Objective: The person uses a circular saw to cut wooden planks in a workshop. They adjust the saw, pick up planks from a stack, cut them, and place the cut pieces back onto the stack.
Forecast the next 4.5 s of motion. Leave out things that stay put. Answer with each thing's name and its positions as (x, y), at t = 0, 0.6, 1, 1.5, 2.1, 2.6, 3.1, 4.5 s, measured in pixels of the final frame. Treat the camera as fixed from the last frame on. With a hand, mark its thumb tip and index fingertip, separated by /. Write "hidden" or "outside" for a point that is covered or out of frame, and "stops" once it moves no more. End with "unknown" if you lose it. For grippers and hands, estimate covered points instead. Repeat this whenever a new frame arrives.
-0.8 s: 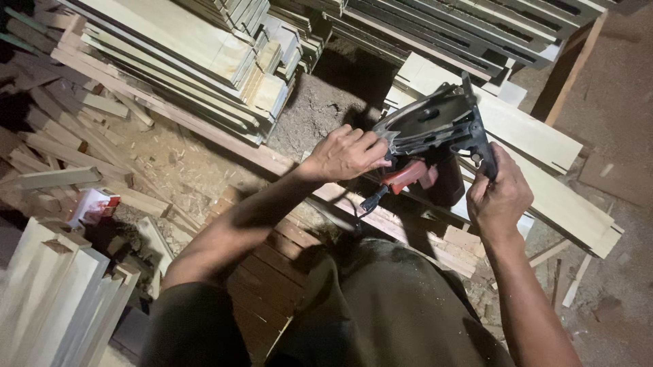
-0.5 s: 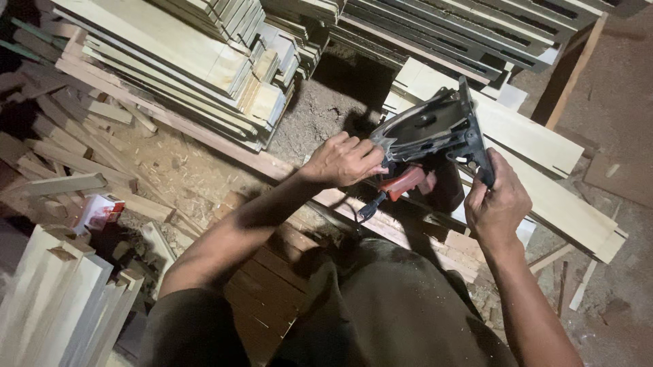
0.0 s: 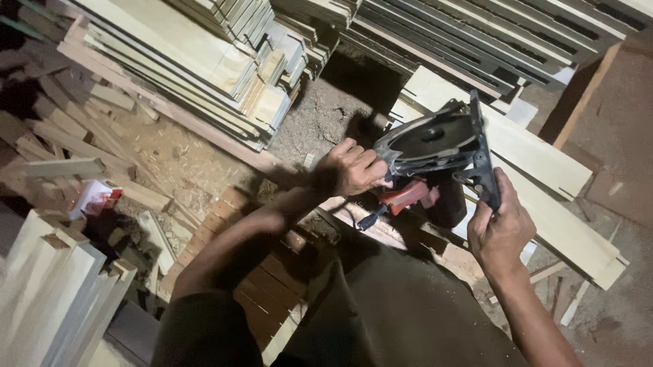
red and black circular saw: (437, 158) (435, 160) (435, 161) (431, 163) (432, 161) (432, 159) (427, 153) (421, 152)
left hand: (389, 183)/(368, 170) (394, 176)/(375, 178) (393, 173)/(381, 173) (391, 171)/(381, 172) (383, 162)/(384, 186) (380, 164)/(382, 172) (380, 160)/(386, 171) (381, 157)/(386, 172)
right hand: (487, 195)/(498, 170) (491, 196)/(497, 173) (494, 193)/(496, 173) (491, 195)/(495, 171) (493, 195)/(495, 174) (493, 195)/(496, 171) (479, 191)/(486, 169) (413, 201)/(424, 194)

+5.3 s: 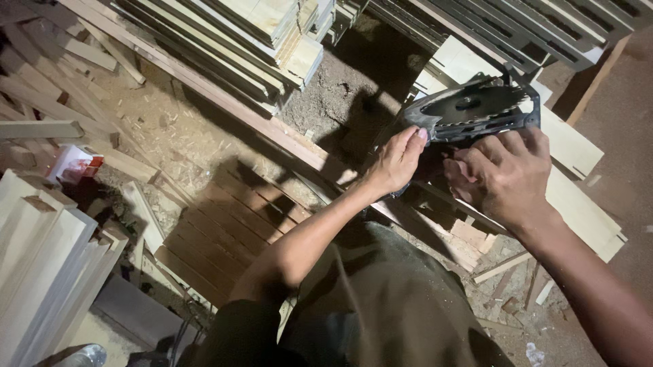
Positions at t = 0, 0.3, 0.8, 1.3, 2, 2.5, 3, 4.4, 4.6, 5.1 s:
red and black circular saw: (467, 126) (469, 123) (473, 120) (474, 124) (481, 117) (461, 117) (462, 113) (470, 117) stops
left hand: (421, 132)/(420, 149) (420, 135)/(418, 143) (419, 137)/(415, 152) (394, 168)/(393, 156) (410, 151)/(409, 168) (419, 139)/(422, 149) (423, 134)/(429, 140) (430, 128)/(436, 131) (430, 128)/(436, 127) (432, 128)/(440, 127)
right hand: (454, 166)/(466, 161) (438, 162)/(449, 141) (442, 145)/(461, 137) (457, 140)/(463, 136) (462, 132)/(463, 129) (437, 140)/(462, 134) (447, 140)/(475, 141) (517, 131)/(529, 112) (515, 137)/(529, 108) (507, 137)/(520, 103)

